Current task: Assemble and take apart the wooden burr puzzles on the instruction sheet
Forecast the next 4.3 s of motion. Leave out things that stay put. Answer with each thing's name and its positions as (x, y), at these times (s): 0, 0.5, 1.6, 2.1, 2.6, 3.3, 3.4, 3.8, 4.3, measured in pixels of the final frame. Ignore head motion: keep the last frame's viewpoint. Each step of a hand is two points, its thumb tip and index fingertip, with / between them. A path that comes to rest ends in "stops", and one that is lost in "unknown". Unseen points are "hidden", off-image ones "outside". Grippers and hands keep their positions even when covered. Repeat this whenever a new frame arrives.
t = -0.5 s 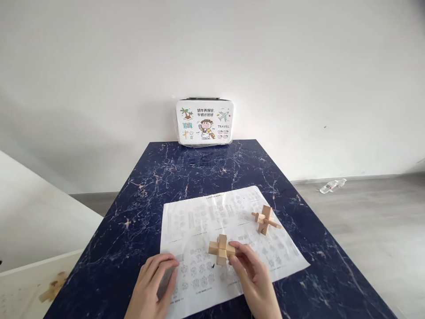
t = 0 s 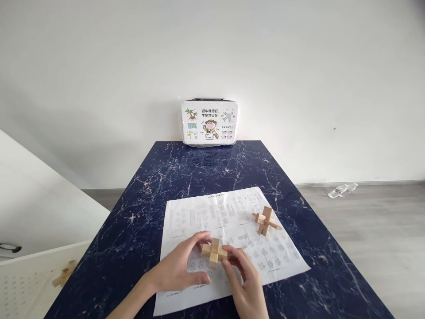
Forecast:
small pale wooden burr puzzle: (214, 253) (203, 225) stops
left hand: (212, 283)/(213, 234) (205, 232)/(210, 224) (208, 240)/(208, 214) (206, 233)/(211, 214) (209, 233)/(205, 211) (209, 235)/(210, 214) (210, 236)/(208, 213) stops
right hand: (225, 260)/(219, 249) (212, 234)/(209, 226) (210, 229)/(205, 221) (211, 223)/(206, 220) (210, 224)/(207, 221) (209, 224)/(210, 224) (209, 223)/(210, 224) (211, 221)/(209, 225) (211, 225)/(212, 226)

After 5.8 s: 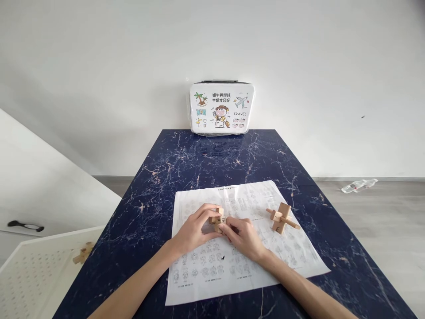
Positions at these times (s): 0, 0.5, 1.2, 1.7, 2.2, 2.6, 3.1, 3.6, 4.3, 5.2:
small pale wooden burr puzzle: (217, 219) (219, 216) (219, 217) (220, 217) (221, 218) (220, 221) (210, 208) (217, 216) (218, 220) (216, 223)
left hand: (224, 235)/(223, 219) (224, 232)/(219, 210) (220, 220)/(221, 210) (219, 219)/(216, 214) (218, 216)/(217, 213) (218, 218)/(216, 214) (201, 198)/(204, 199) (214, 211)/(212, 209) (216, 215)/(212, 213) (215, 215)/(206, 218)
right hand: (220, 223)/(232, 239) (221, 223)/(226, 213) (217, 226)/(219, 205) (217, 226)/(221, 208) (216, 229)/(220, 207) (216, 233)/(218, 210) (222, 222)/(223, 206) (224, 219)/(222, 216) (219, 230)/(220, 229) (217, 233)/(221, 245)

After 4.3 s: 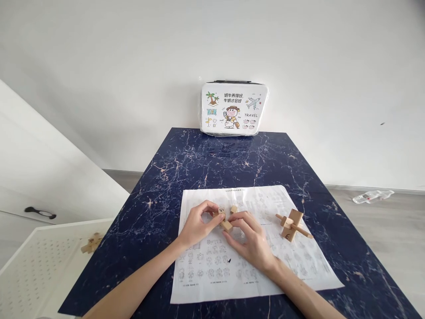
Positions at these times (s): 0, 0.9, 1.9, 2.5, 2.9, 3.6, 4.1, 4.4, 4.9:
left hand: (225, 215)/(220, 213) (224, 215)/(215, 217) (225, 213)/(225, 213) (226, 213)/(222, 216) (217, 206)/(214, 210) (220, 213)/(222, 205) (219, 212)/(220, 204) (227, 222)/(224, 204) (230, 232)/(227, 204)
right hand: (227, 230)/(228, 229) (225, 233)/(228, 245) (227, 232)/(232, 239) (228, 234)/(230, 244) (226, 245)/(229, 252) (240, 208)/(243, 205) (238, 210)/(240, 199) (236, 214)/(237, 199) (232, 223)/(227, 202)

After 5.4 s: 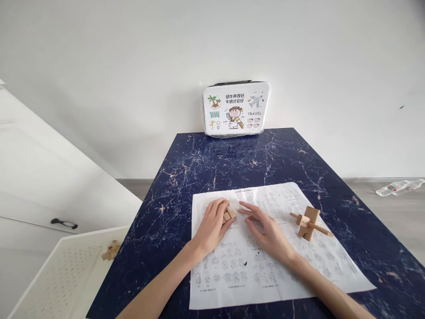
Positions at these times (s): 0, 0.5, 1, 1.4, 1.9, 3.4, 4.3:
small pale wooden burr puzzle: (228, 214) (206, 201) (199, 200) stops
brown flat-slat wooden burr puzzle: (309, 223) (309, 223) (309, 223) (309, 223) (267, 226) (242, 219) (243, 219)
left hand: (235, 219)/(235, 202) (209, 202)/(206, 189) (223, 211)/(226, 201) (225, 214)/(230, 207) (233, 223)/(236, 214) (232, 216)/(231, 217) (232, 217)/(231, 218)
right hand: (248, 220)/(241, 203) (248, 220)/(241, 210) (267, 222)/(256, 210) (304, 228)/(301, 217) (269, 226)/(260, 222) (240, 236)/(243, 207) (242, 238)/(244, 212)

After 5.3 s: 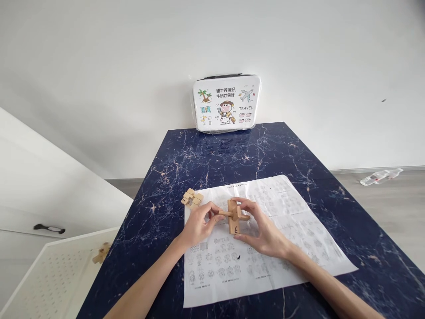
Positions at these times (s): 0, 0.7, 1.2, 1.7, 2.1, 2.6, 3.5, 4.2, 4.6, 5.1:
brown flat-slat wooden burr puzzle: (234, 216) (232, 216) (233, 215) (230, 221) (230, 221) (239, 209) (238, 208) (231, 213) stops
left hand: (224, 215)/(222, 217) (222, 212)/(219, 214) (222, 213)/(220, 215) (226, 230)/(226, 198) (228, 222)/(221, 196) (218, 211)/(209, 189) (216, 225)/(224, 200) (232, 220)/(226, 236) (230, 219)/(221, 234) (230, 221)/(219, 236)
right hand: (236, 233)/(237, 210) (233, 236)/(239, 205) (232, 233)/(236, 198) (230, 237)/(233, 210) (231, 236)/(231, 211) (238, 223)/(246, 197) (236, 222)/(244, 197) (233, 233)/(239, 203) (243, 217)/(243, 219) (242, 217)/(247, 225)

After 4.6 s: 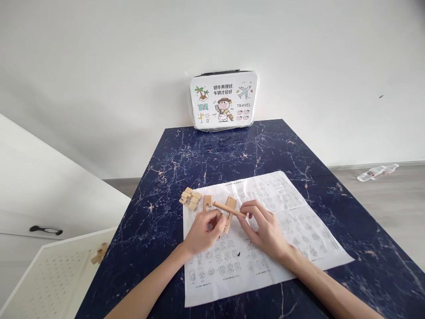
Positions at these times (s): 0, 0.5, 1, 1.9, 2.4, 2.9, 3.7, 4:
brown flat-slat wooden burr puzzle: (228, 211) (229, 212) (229, 209) (225, 204) (216, 206) (198, 207) (203, 209) (203, 209)
left hand: (228, 217)/(219, 233) (228, 220)/(217, 235) (227, 218)/(217, 236) (220, 210)/(216, 218) (219, 210)/(221, 201) (220, 218)/(229, 208) (240, 245)/(248, 223) (238, 238)/(247, 224)
right hand: (242, 216)/(241, 217) (241, 216)/(245, 223) (242, 210)/(246, 217) (240, 211)/(241, 218) (231, 225)/(221, 214) (233, 226)/(224, 228) (234, 236)/(232, 242) (233, 235)/(226, 237)

